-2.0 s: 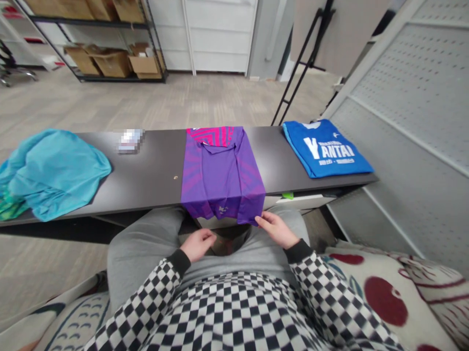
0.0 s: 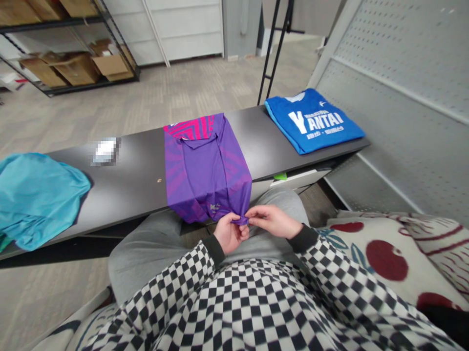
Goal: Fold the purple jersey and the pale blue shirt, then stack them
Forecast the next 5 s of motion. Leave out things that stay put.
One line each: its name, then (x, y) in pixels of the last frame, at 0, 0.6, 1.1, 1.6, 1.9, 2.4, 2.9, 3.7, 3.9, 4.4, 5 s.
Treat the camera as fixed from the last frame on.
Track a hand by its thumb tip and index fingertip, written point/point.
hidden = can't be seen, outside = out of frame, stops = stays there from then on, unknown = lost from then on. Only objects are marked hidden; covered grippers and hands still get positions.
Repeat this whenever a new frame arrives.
left hand: (239, 217)/(241, 221) (238, 218)/(238, 223) (237, 212)/(238, 215) (246, 218)/(242, 218) (245, 219)/(243, 225) (244, 219)/(242, 224) (243, 220)/(242, 218) (178, 216)/(174, 213) (177, 210)/(172, 212) (185, 216)/(183, 213) (186, 238)/(174, 218)
right hand: (248, 222)/(245, 219) (243, 222)/(246, 221) (245, 216)/(248, 219) (249, 221)/(250, 226) (245, 223)/(249, 235) (245, 225)/(242, 222) (248, 216)/(253, 212) (242, 195)/(242, 191) (244, 194)/(244, 194) (245, 204)/(243, 200) (257, 216)/(260, 199)

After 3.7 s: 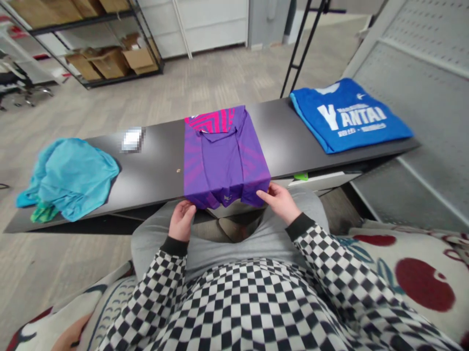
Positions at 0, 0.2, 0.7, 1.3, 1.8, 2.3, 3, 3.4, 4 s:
purple jersey with pink stripes: (223, 161) (224, 161) (224, 163) (224, 171) (224, 177) (224, 182) (218, 207) (213, 155) (221, 155)
left hand: (194, 206)/(189, 203) (193, 201)/(187, 202) (200, 207)/(198, 204) (200, 228)/(189, 208) (195, 250)/(202, 233) (177, 245)/(195, 235) (155, 282)/(175, 271) (147, 171)/(160, 170) (191, 124)/(190, 119)
right hand: (258, 191)/(257, 188) (260, 190)/(259, 191) (261, 202)/(259, 197) (273, 215)/(277, 197) (283, 234)/(271, 225) (292, 232)/(272, 228) (340, 273)/(309, 260) (299, 142)/(290, 145) (240, 109)/(244, 110)

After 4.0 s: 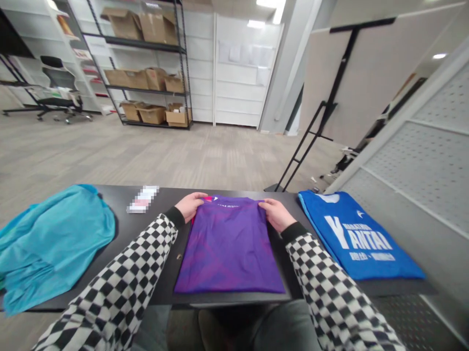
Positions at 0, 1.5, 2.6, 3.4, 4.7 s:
purple jersey with pink stripes: (229, 246) (228, 239) (230, 336) (228, 258) (191, 237)
left hand: (208, 204)/(208, 197) (187, 299)/(197, 271) (178, 279)/(174, 289) (201, 208)/(198, 209) (173, 255)/(165, 235)
right hand: (257, 204)/(260, 204) (268, 295)/(251, 268) (293, 287)/(293, 290) (259, 212)/(262, 214) (287, 223)/(279, 221)

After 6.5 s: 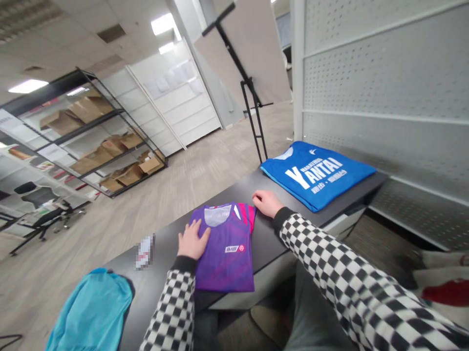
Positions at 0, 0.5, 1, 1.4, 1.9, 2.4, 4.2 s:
purple jersey with pink stripes: (224, 246) (225, 244) (226, 240) (232, 243) (232, 260) (270, 270) (310, 171)
left hand: (208, 227)/(202, 219) (186, 300)/(187, 283) (194, 292)/(192, 276) (207, 313)/(211, 297) (196, 319)/(204, 310) (191, 243)/(202, 240) (303, 292)/(308, 291)
right hand: (256, 198)/(253, 200) (260, 192)/(257, 193) (243, 290)/(233, 272) (270, 258)/(256, 255) (289, 253)/(278, 255) (339, 187)/(333, 194) (288, 198)/(283, 190)

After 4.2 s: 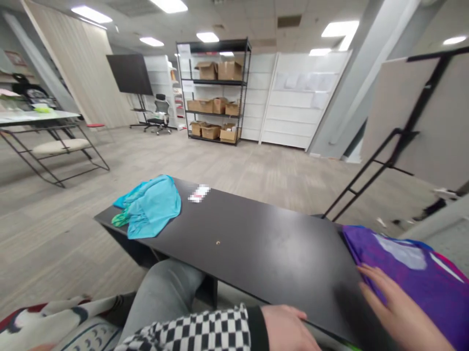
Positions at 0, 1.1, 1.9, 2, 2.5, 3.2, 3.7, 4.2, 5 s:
pale blue shirt: (154, 206) hidden (202, 237) (207, 240) (228, 244) (223, 243) (227, 246) (237, 252) (240, 250)
right hand: (361, 286)/(357, 271) (286, 265)/(290, 258) (286, 264)/(288, 257) (285, 265)/(286, 257) (280, 268)/(275, 260) (285, 260)/(283, 253) (294, 263)/(298, 261) (310, 261)/(314, 263) (292, 268)/(294, 256)

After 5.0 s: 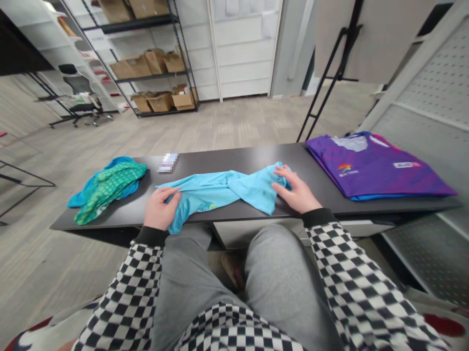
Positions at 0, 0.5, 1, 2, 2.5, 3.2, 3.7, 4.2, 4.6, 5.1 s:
pale blue shirt: (224, 190) (222, 180) (227, 198) (238, 216) (232, 212) (238, 214) (238, 218) (270, 217) (275, 216) (257, 229)
left hand: (180, 192)/(181, 189) (143, 154)/(144, 149) (170, 221)/(172, 208) (217, 206)/(225, 196) (199, 200)/(201, 190) (251, 206)/(246, 186) (222, 194)/(217, 195) (255, 229)/(257, 211) (264, 216)/(262, 218) (233, 243)/(223, 249)
right hand: (273, 186)/(273, 177) (305, 166)/(304, 174) (308, 171)/(315, 165) (258, 212)/(251, 207) (265, 196)/(265, 184) (282, 195)/(276, 190) (293, 199)/(286, 198) stops

